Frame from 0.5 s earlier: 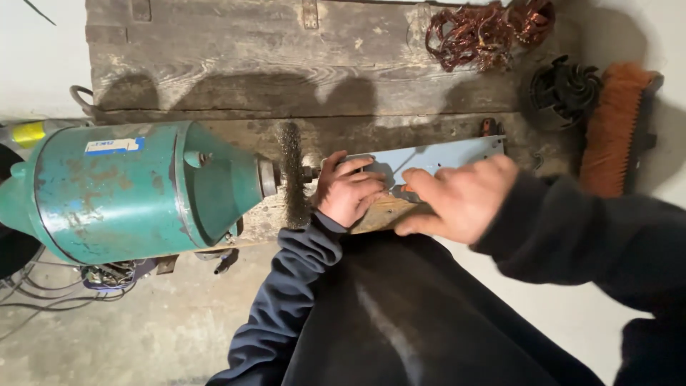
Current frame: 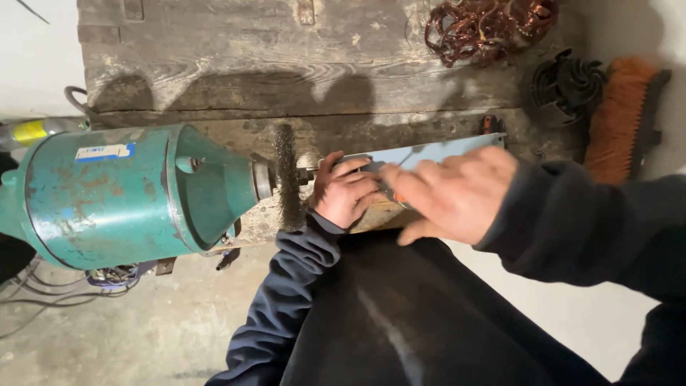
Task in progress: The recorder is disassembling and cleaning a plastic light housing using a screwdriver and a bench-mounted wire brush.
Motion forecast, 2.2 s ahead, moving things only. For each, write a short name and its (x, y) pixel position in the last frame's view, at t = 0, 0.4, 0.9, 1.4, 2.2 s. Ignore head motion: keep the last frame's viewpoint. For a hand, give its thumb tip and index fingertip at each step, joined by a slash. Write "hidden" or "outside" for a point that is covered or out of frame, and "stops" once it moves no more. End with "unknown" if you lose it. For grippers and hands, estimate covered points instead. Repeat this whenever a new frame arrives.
right hand: (414, 231)/(397, 186) (429, 238)/(408, 212) (427, 235)/(408, 216) (426, 236)/(411, 216) (423, 221)/(415, 195)

